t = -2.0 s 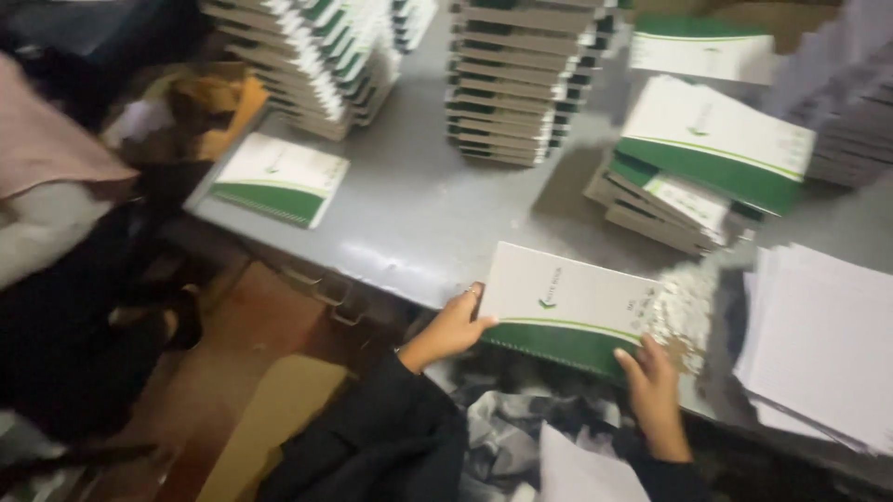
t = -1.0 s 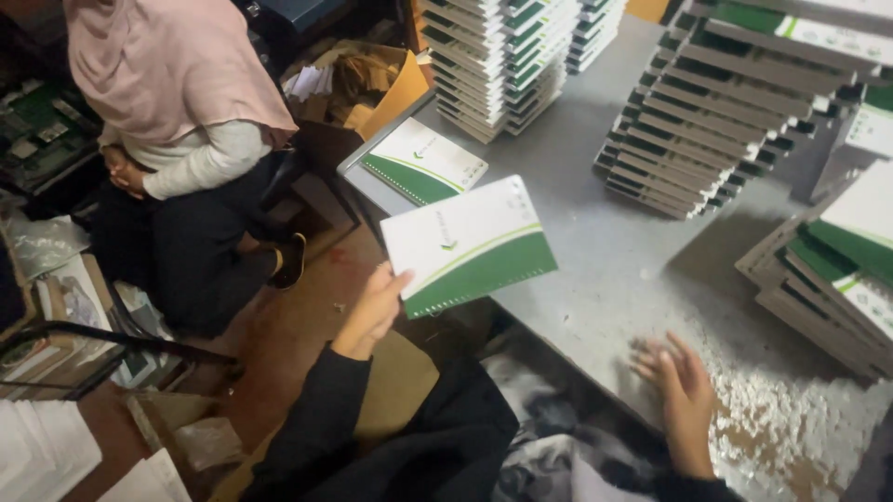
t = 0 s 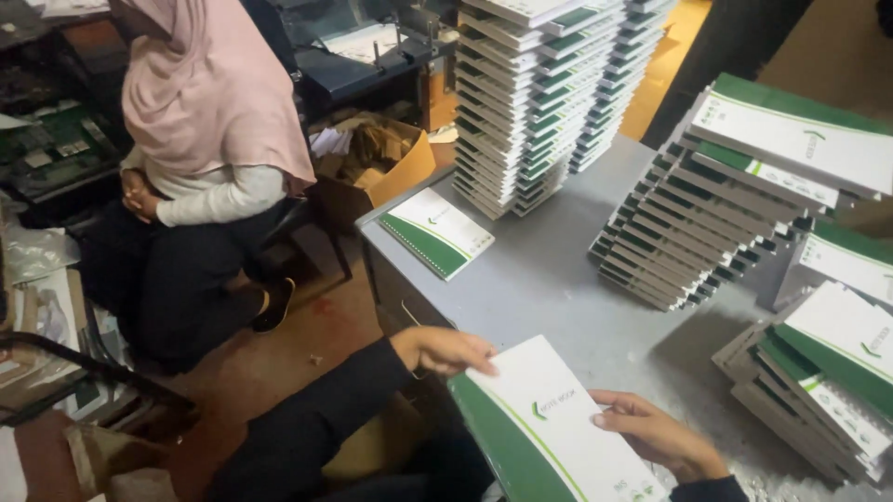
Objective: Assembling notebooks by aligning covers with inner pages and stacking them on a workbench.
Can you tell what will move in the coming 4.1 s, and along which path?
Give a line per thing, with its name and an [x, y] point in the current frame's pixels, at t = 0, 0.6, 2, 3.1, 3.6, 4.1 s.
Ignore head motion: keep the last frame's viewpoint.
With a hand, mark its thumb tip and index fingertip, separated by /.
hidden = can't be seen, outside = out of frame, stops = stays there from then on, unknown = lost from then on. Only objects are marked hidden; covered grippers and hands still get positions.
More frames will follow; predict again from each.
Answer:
green and white notebook: [555, 432] [551, 316] [435, 224] [441, 219] stops
left hand: [498, 378]/[512, 385] [454, 332]/[497, 322] [404, 240]/[401, 241] [461, 275]/[459, 252] [456, 276]/[456, 268] [454, 275]/[452, 268]
right hand: [593, 422]/[557, 402] [572, 352]/[587, 330] [610, 410]/[604, 397] [611, 411]/[603, 399] stops

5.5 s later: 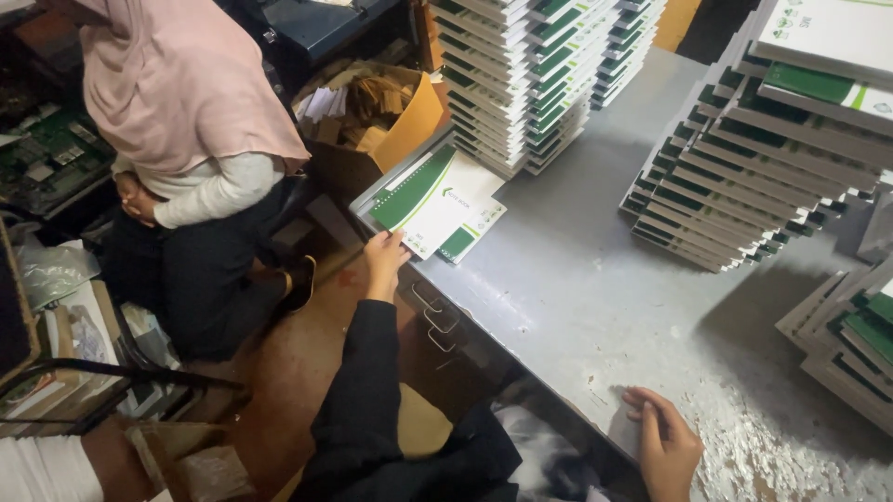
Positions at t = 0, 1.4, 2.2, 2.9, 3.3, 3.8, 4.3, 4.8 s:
green and white front cover: [882, 307] [882, 307] [882, 307] [882, 307] [882, 307] outside outside outside
left hand: [401, 230]/[391, 231] [398, 230]/[399, 229] [463, 220]/[474, 225] outside/[884, 278] outside outside outside outside
right hand: [648, 406]/[635, 392] [648, 406]/[635, 389] [643, 405]/[631, 393] outside outside outside outside outside

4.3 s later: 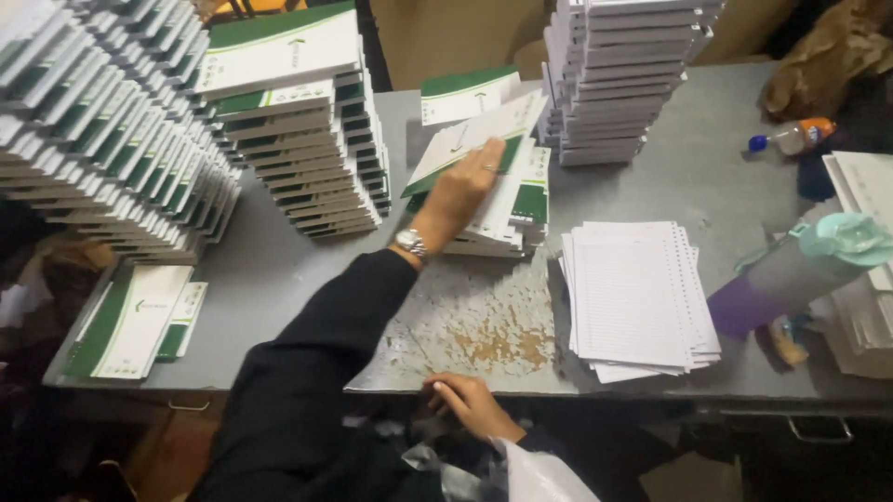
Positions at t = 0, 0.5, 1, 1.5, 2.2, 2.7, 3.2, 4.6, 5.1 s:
green and white front cover: [474, 146] [443, 362] [448, 336] [457, 329] [417, 338] [361, 343] [348, 338] [329, 336] [329, 336]
block of punched inner pages: hidden hidden hidden hidden [467, 332] [456, 336] [461, 328] [334, 380] [356, 378]
plain white back cover: hidden hidden hidden hidden hidden hidden hidden [417, 361] [399, 352]
left hand: [481, 167]/[504, 144] [403, 422]/[429, 412] [384, 360]/[391, 331] [417, 349]/[409, 334] [367, 356]/[364, 353] [318, 367]/[301, 349] [355, 398]/[362, 345] [336, 376]/[359, 354] [356, 378]/[377, 363]
right hand: [436, 386]/[424, 386] [518, 324]/[453, 338] [465, 376]/[472, 332] [479, 360]/[480, 326] [481, 355]/[488, 324] [484, 352]/[484, 328] [489, 346]/[490, 320] [488, 353]/[501, 328] [447, 401]/[435, 350]

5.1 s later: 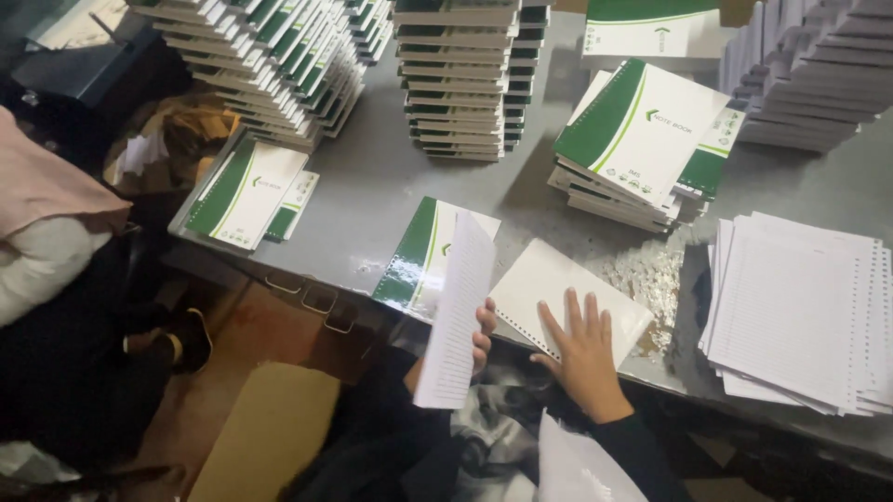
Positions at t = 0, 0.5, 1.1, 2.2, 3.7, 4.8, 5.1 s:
block of punched inner pages: [455, 310] [504, 330] [548, 340] [571, 293] [560, 311] stops
left hand: [456, 309]/[479, 301] [463, 286]/[507, 291] [466, 270]/[533, 299] [540, 294]/[535, 288] [582, 304]/[579, 312] [578, 305]/[587, 277] [582, 312]/[586, 309]
right hand: [534, 359]/[542, 306] [562, 328]/[545, 314] [594, 332]/[584, 312] [591, 331]/[610, 332] [617, 322]/[600, 306] [577, 318]/[605, 288] [581, 318]/[608, 289]

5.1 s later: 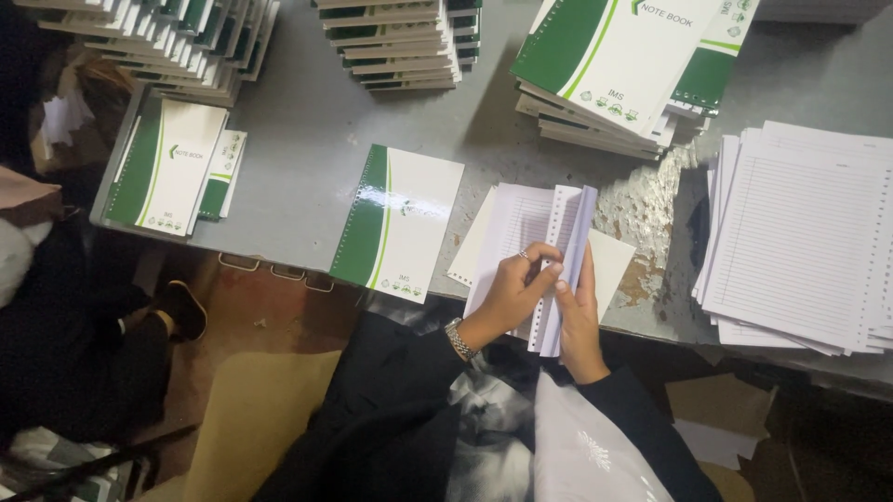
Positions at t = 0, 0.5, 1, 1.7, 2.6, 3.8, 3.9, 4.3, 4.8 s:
block of punched inner pages: [530, 265] [530, 266] [531, 265] [532, 266] [531, 266] [532, 266] [532, 266] [558, 270] [540, 278]
left hand: [559, 267]/[564, 262] [561, 264]/[565, 259] [558, 267]/[564, 261] [545, 263]/[562, 249] [560, 263]/[563, 258] [560, 265]/[562, 259] [555, 264]/[558, 259] [530, 256]/[529, 257] [495, 258]/[502, 221]
right hand: [557, 276]/[588, 236] [552, 277]/[584, 235] [551, 277]/[585, 235] [549, 277]/[583, 234] [548, 277]/[582, 234] [552, 277]/[586, 235] [552, 276]/[585, 234] [545, 302]/[561, 276] [614, 341]/[587, 293]

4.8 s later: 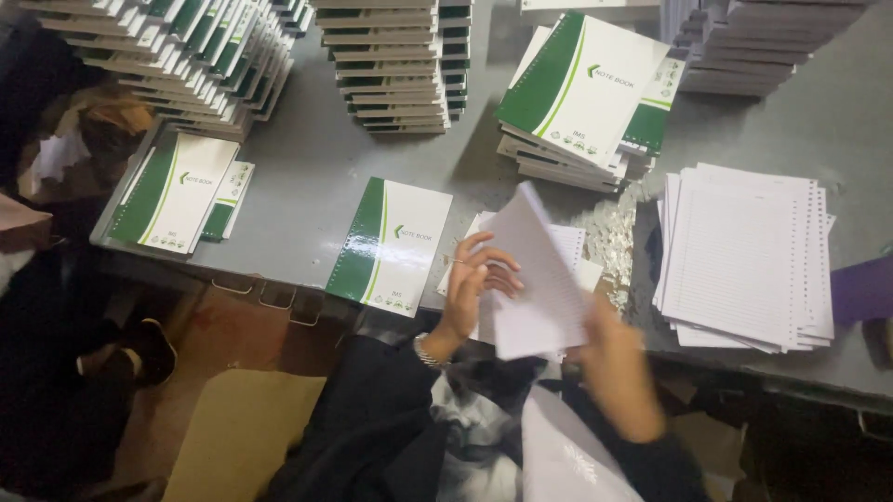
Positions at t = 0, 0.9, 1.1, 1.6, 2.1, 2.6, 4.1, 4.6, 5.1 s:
block of punched inner pages: [527, 284] [521, 283] [520, 283] [617, 256] [526, 284] [536, 268] [534, 257] [522, 275] [521, 273]
plain white back cover: [520, 279] [520, 279] [520, 279] [519, 279] [518, 288] [517, 298] [517, 298] [517, 298] hidden
thin bunch of lined sheets: [534, 272] [755, 256] stops
left hand: [487, 266]/[492, 236] [476, 320]/[473, 332] [484, 313]/[490, 320] [519, 314]/[522, 272] [483, 282]/[476, 269] [480, 272]/[474, 243] [454, 259]/[456, 246] [457, 269]/[456, 259] [453, 265]/[453, 259]
right hand: [593, 344]/[568, 300] [581, 343]/[617, 282] [532, 350]/[513, 307] [661, 302]/[669, 288] [567, 305]/[577, 278] [579, 294]/[596, 265] [590, 299]/[602, 279] [578, 307]/[593, 294] [585, 293]/[591, 300]

